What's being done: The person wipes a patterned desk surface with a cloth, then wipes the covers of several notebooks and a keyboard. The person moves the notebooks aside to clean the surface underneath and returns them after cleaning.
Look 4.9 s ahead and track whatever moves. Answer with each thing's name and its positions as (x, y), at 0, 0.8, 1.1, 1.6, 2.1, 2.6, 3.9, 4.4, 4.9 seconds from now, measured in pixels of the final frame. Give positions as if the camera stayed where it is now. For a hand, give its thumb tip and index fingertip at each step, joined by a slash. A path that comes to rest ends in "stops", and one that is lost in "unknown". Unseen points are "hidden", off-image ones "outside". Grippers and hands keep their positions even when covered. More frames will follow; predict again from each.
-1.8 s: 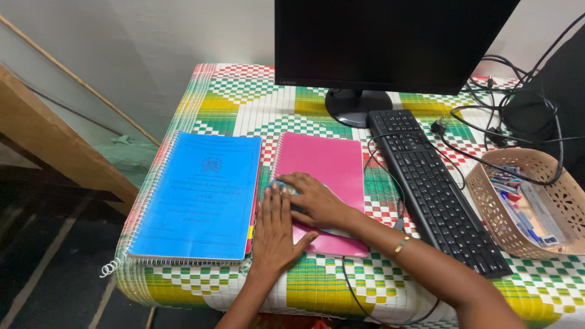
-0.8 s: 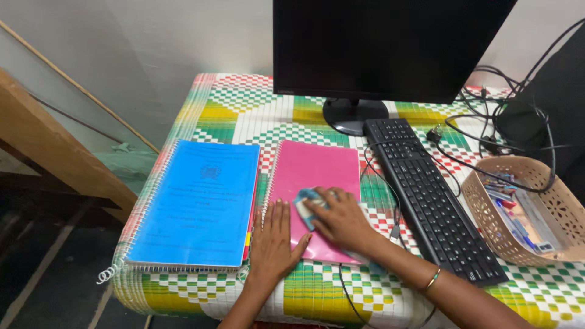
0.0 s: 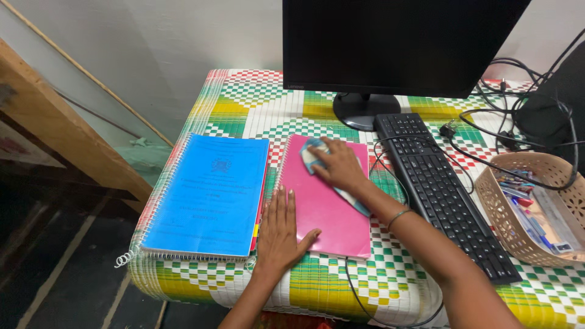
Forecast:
blue and white striped cloth: (315, 157) (315, 185) (329, 151) (326, 154) (292, 186) (302, 144) (307, 182) (303, 203) (306, 188)
left hand: (319, 229)/(289, 190) (314, 225)/(292, 194) (312, 224)/(292, 194) (313, 225)/(292, 194) (320, 229)/(287, 190) (313, 225)/(296, 198) (309, 222)/(292, 195) (324, 247)/(287, 192) (322, 236)/(288, 190)
right hand: (311, 167)/(309, 148) (320, 199)/(311, 177) (327, 158)/(325, 141) (323, 166)/(323, 146) (294, 206)/(281, 184) (299, 152)/(300, 134) (297, 193)/(298, 169) (303, 229)/(295, 205) (291, 219)/(279, 200)

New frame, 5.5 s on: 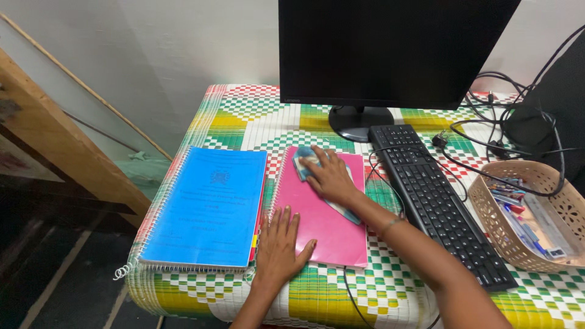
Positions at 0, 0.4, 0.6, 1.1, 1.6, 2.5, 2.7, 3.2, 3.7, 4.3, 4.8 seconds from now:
blue and white striped cloth: (309, 163) (316, 206) (321, 183) (325, 169) (288, 187) (315, 191) (298, 199) (309, 167) (346, 168) (301, 209) (283, 181)
left hand: (313, 241)/(294, 212) (316, 241)/(296, 213) (315, 241)/(297, 213) (313, 240)/(295, 212) (310, 237)/(295, 217) (308, 236)/(295, 219) (308, 235)/(294, 216) (307, 236)/(293, 217) (307, 236)/(293, 216) (317, 242)/(281, 201) (312, 241)/(285, 202)
right hand: (307, 179)/(300, 160) (321, 224)/(311, 201) (321, 199)/(314, 180) (314, 177)/(314, 158) (292, 205)/(282, 186) (317, 212)/(308, 188) (302, 221)/(291, 197) (310, 182)/(305, 164) (337, 182)/(337, 161) (295, 240)/(281, 220) (286, 197)/(276, 176)

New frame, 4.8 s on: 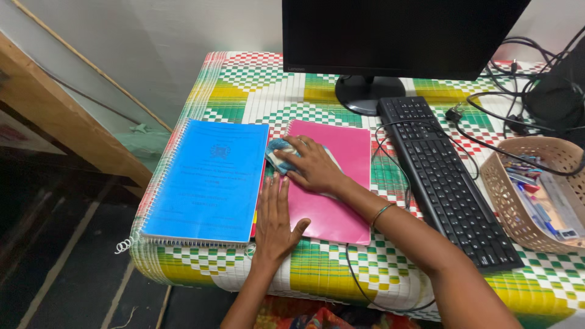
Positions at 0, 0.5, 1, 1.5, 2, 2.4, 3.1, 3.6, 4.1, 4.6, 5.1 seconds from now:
blue and white striped cloth: (284, 156) (318, 176) (341, 165) (365, 163) (353, 174) (352, 175) (352, 173) (356, 173) (355, 178) stops
pink spiral notebook: (325, 181) (325, 181) (323, 181) (324, 183) (228, 178) (224, 178) (214, 172) (203, 177) (195, 176) stops
left hand: (312, 219)/(285, 179) (294, 196)/(273, 176) (291, 172)/(268, 161) (297, 164)/(284, 150) (188, 165)/(184, 158) (178, 169)/(170, 162) (158, 170)/(157, 168) (270, 228)/(256, 201) (329, 203)/(309, 156) (335, 147)/(318, 135) (331, 148)/(320, 139)
right hand: (288, 174)/(277, 151) (322, 197)/(314, 173) (340, 183)/(338, 160) (362, 164)/(365, 150) (358, 167)/(357, 153) (357, 169)/(357, 155) (358, 170)/(357, 156) (359, 171)/(358, 156) (359, 174)/(359, 160) (359, 173)/(358, 165) (359, 172)/(356, 164)

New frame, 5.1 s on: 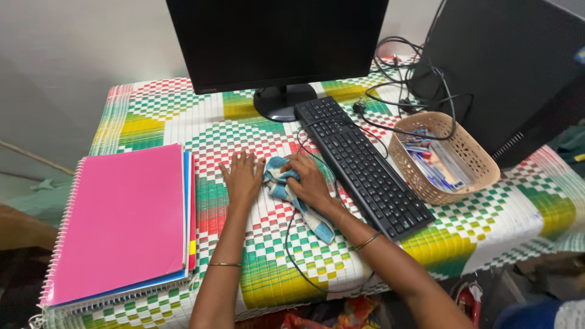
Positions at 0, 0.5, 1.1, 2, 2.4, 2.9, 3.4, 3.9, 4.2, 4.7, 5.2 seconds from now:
blue and white striped cloth: (285, 186) (363, 192) (375, 195) (400, 236) (413, 238) (403, 228) (364, 250) (376, 257) (362, 235) (288, 226) (306, 183)
black keyboard: (359, 163) (359, 163) (350, 159) (340, 177) (337, 179) (334, 179) (310, 192) (306, 195) (301, 198) (304, 190) (302, 195)
left hand: (262, 162)/(251, 155) (261, 163)/(255, 155) (286, 175)/(272, 158) (308, 215)/(287, 186) (350, 277)/(328, 225) (325, 272)/(308, 220) (283, 257)/(287, 229) (321, 272)/(285, 229) (318, 273)/(285, 232) (318, 274)/(271, 231) (316, 274)/(275, 231)
right hand: (290, 178)/(286, 172) (353, 157)/(364, 154) (362, 165)/(382, 155) (376, 198)/(373, 188) (395, 199)/(378, 191) (410, 199)/(386, 191) (356, 211)/(332, 212) (338, 232)/(327, 228) (340, 199)/(343, 192) (297, 234)/(279, 219) (313, 187)/(301, 174)

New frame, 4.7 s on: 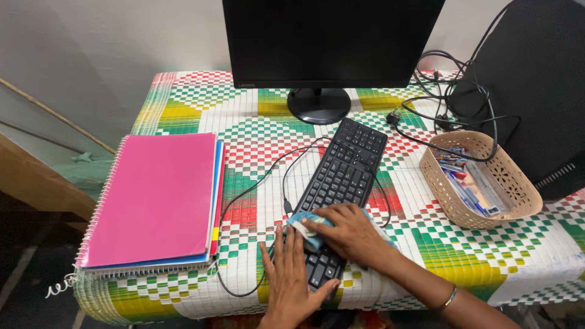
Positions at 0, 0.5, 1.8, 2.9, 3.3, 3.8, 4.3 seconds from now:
blue and white striped cloth: (313, 228) (333, 190) (384, 160) (402, 230) (394, 289) (392, 261) (383, 247)
black keyboard: (336, 193) (332, 198) (337, 202) (328, 215) (339, 216) (339, 217) (334, 210)
left hand: (337, 281)/(295, 231) (335, 281)/(299, 231) (325, 288)/(294, 243) (236, 269)/(238, 245) (244, 263)/(248, 247) (251, 257)/(253, 246) (257, 231)/(248, 220)
right hand: (320, 237)/(305, 220) (340, 194)/(330, 180) (382, 141)/(385, 132) (386, 184)/(383, 179) (329, 286)/(316, 242) (326, 296)/(304, 258) (332, 258)/(324, 244)

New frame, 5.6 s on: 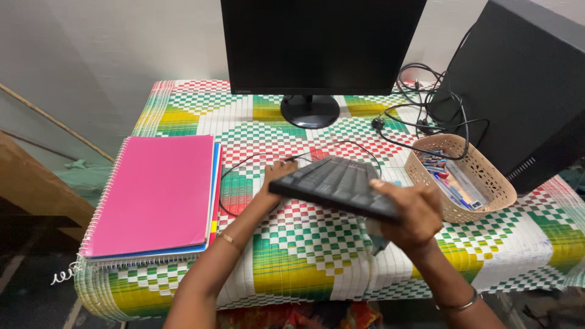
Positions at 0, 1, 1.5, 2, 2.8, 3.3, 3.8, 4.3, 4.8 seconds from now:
blue and white striped cloth: (377, 230) (404, 201) (415, 206) (366, 203) (342, 233) (340, 229) (371, 214) (381, 215) (390, 236)
black keyboard: (338, 183) (399, 152) (382, 152) (320, 188) (309, 198) (303, 203) (304, 205) (309, 194) (319, 196)
thin black keyboard cable: (274, 156) (269, 147) (281, 132) (251, 126) (271, 140) (257, 141) stops
left hand: (300, 180)/(294, 168) (295, 151)/(295, 153) (293, 108)/(292, 99) (248, 74)/(238, 92) (268, 132)/(254, 136) (252, 246)/(237, 216) (274, 260)/(237, 224) (264, 218)/(236, 196) (262, 204)/(242, 188)
right hand: (370, 195)/(378, 185) (425, 167)/(438, 160) (418, 167)/(432, 159) (317, 213)/(313, 199) (284, 240)/(276, 226) (283, 247)/(276, 239) (368, 176)/(367, 161) (380, 179)/(390, 168) (389, 197)/(399, 185)

